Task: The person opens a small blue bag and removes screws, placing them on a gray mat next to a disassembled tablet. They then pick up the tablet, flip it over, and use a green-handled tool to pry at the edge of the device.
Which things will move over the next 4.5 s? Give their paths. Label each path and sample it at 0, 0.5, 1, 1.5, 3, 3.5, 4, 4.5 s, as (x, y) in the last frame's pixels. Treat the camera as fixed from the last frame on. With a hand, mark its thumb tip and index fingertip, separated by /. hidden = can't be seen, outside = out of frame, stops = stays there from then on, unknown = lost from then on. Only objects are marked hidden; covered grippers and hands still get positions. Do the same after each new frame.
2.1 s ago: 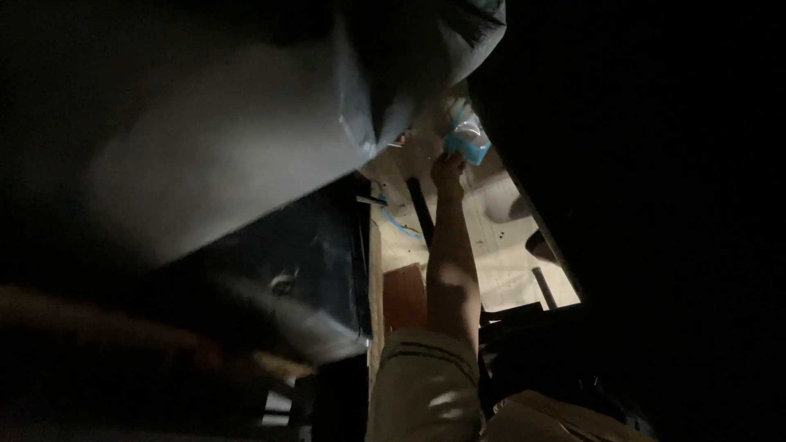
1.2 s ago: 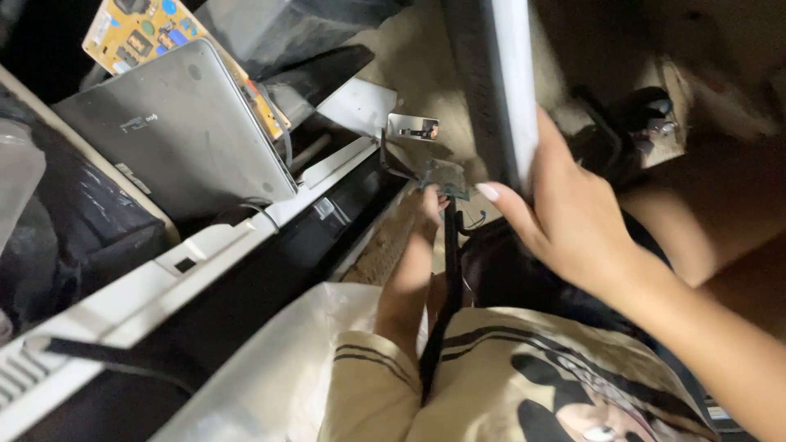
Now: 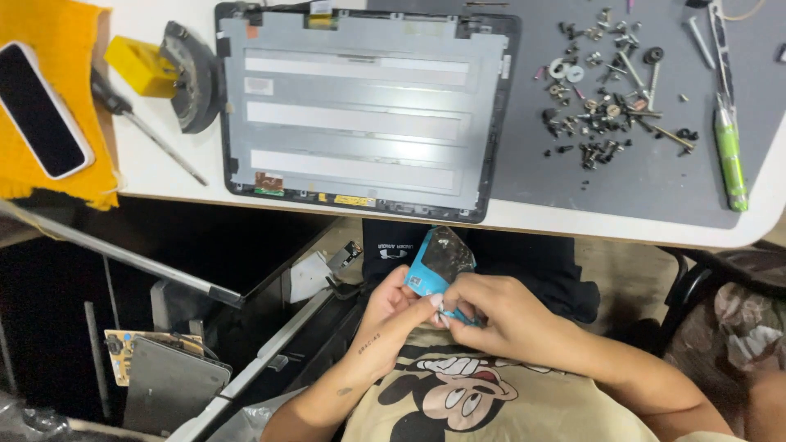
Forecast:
small clear bag with blue top: (440, 265) (486, 269) (511, 272) (514, 275) (539, 272) (541, 309) (544, 314) (538, 312)
left hand: (440, 296)/(432, 291) (490, 280)/(487, 270) (513, 275)/(514, 274) (517, 276)/(514, 278) (546, 341)/(530, 227) (558, 346)/(536, 254) (556, 357)/(546, 274) (573, 336)/(539, 285)
right hand: (447, 321)/(448, 313) (497, 290)/(497, 290) (518, 299)/(517, 307) (519, 301)/(518, 309) (530, 296)/(563, 315) (532, 323)/(570, 340) (561, 311)/(588, 328) (565, 265)/(555, 256)

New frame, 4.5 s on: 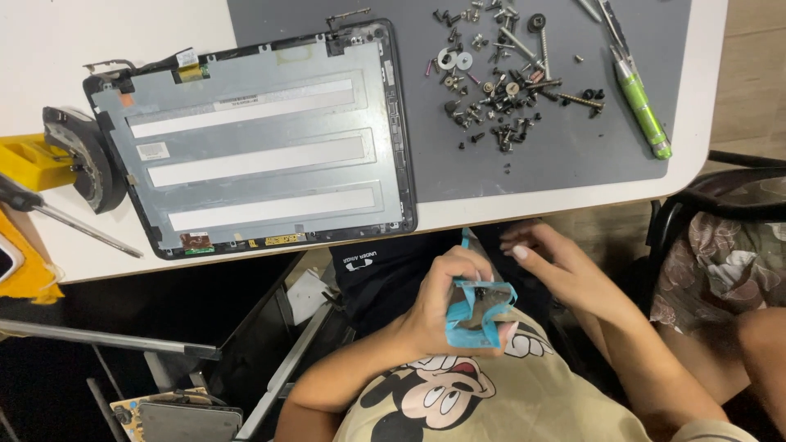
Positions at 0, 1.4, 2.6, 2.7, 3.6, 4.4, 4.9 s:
small clear bag with blue top: (479, 312) (476, 281) (493, 260) stops
left hand: (517, 328)/(475, 284) (492, 299)/(464, 251) (501, 304)/(485, 239) (502, 304)/(485, 245) (513, 316)/(487, 251) (504, 306)/(484, 244) (504, 308)/(482, 248)
right hand: (515, 246)/(508, 237) (511, 269)/(498, 252) (529, 238)/(530, 225) (517, 268)/(511, 255) (502, 144)/(508, 138) (525, 222)/(531, 218) (506, 280)/(496, 272)

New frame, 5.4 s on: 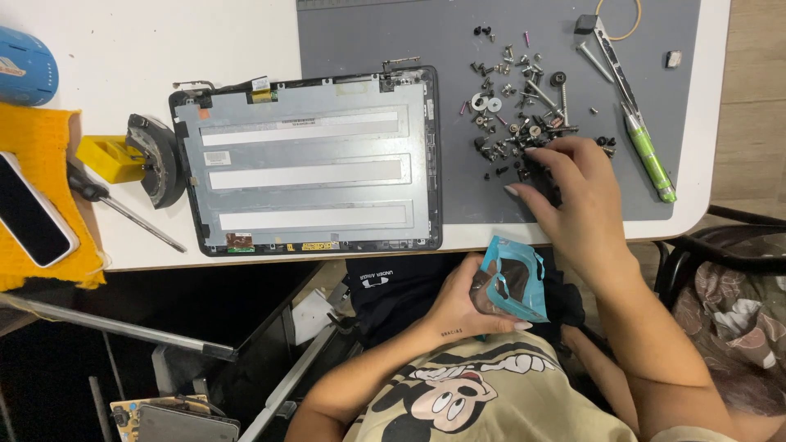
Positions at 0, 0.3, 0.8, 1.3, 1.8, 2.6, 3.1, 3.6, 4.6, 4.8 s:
left hand: (524, 330)/(498, 271) (525, 332)/(501, 271) (522, 329)/(495, 275) (522, 317)/(495, 268) (523, 320)/(497, 267) (522, 319)/(494, 265) (524, 320)/(494, 268) (519, 313)/(495, 259) (517, 326)/(494, 273) (518, 326)/(496, 274)
right hand: (519, 180)/(533, 150) (523, 177)/(525, 162) (530, 174)/(529, 161) (539, 266)/(534, 261) (532, 283)/(519, 275) (537, 153)/(539, 124) (539, 144)/(543, 131) (530, 264)/(526, 252) (546, 202)/(549, 176) (535, 183)/(550, 133)

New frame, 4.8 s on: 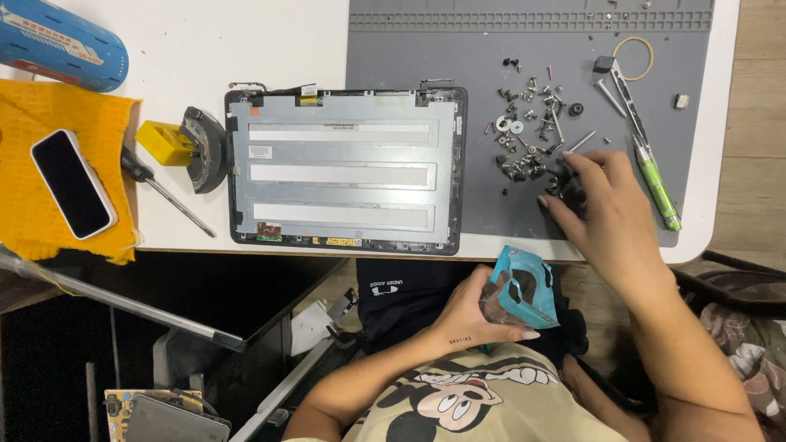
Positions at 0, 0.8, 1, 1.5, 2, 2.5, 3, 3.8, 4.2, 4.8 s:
small clear bag with blue top: (521, 290) (519, 288) (518, 288) (516, 287) (511, 291) (517, 289) (509, 280) stops
bunch of loose screws and washers: (528, 142) (528, 142) (528, 142) (528, 142) (528, 142) (528, 142) (521, 136) (539, 130) (538, 125) (542, 135)
right hand: (549, 201)/(567, 156) (537, 168)/(535, 160) (543, 166)/(543, 159) (542, 278)/(538, 279) (524, 304)/(524, 304) (560, 208)/(560, 183) (492, 106)/(508, 58) (504, 171)/(513, 131) (487, 117)/(492, 77) (494, 150)/(511, 149)

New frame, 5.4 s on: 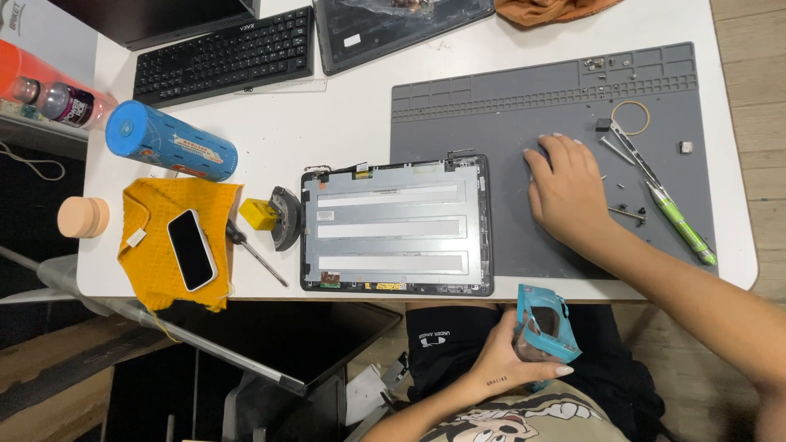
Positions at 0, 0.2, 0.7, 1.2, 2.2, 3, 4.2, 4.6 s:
bunch of loose screws and washers: (560, 174) (562, 184) (563, 191) (568, 186) (589, 155) (555, 289) (562, 196) (562, 196)
left hand: (562, 368)/(541, 316) (558, 365)/(537, 314) (565, 381)/(534, 324) (565, 374)/(536, 334) (566, 374)/(535, 330) stops
right hand: (539, 180)/(531, 154) (513, 197)/(533, 177) (524, 184)/(550, 195) (532, 173)/(563, 189) (585, 117)/(585, 128) (537, 240)/(560, 286) (588, 271)/(574, 254) (578, 231)/(614, 188)

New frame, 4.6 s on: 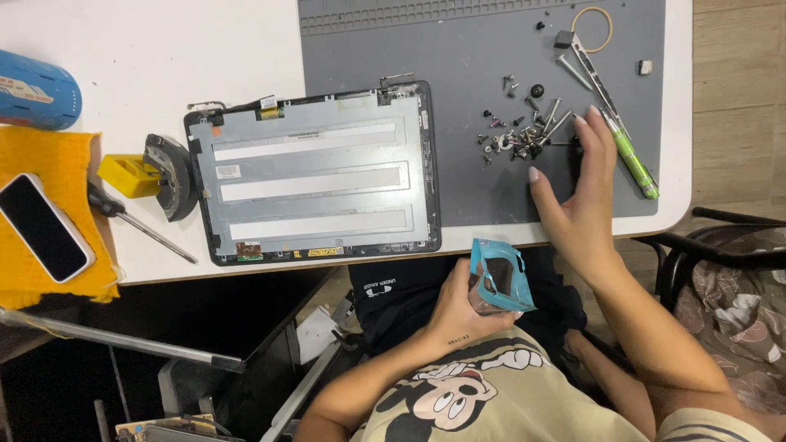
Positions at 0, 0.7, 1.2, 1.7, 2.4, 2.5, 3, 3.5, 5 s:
bunch of loose screws and washers: (523, 133) (516, 131) (530, 126) (524, 123) (529, 130) (528, 131) (571, 108) (569, 107) (498, 274)
right hand: (536, 171)/(580, 119) (462, 158)/(488, 96) (519, 143)/(565, 90) (499, 118)/(527, 107) (498, 118)/(526, 134) (500, 116)/(528, 135) (557, 55)/(576, 103) (556, 60)/(572, 92) (502, 245)/(498, 291)

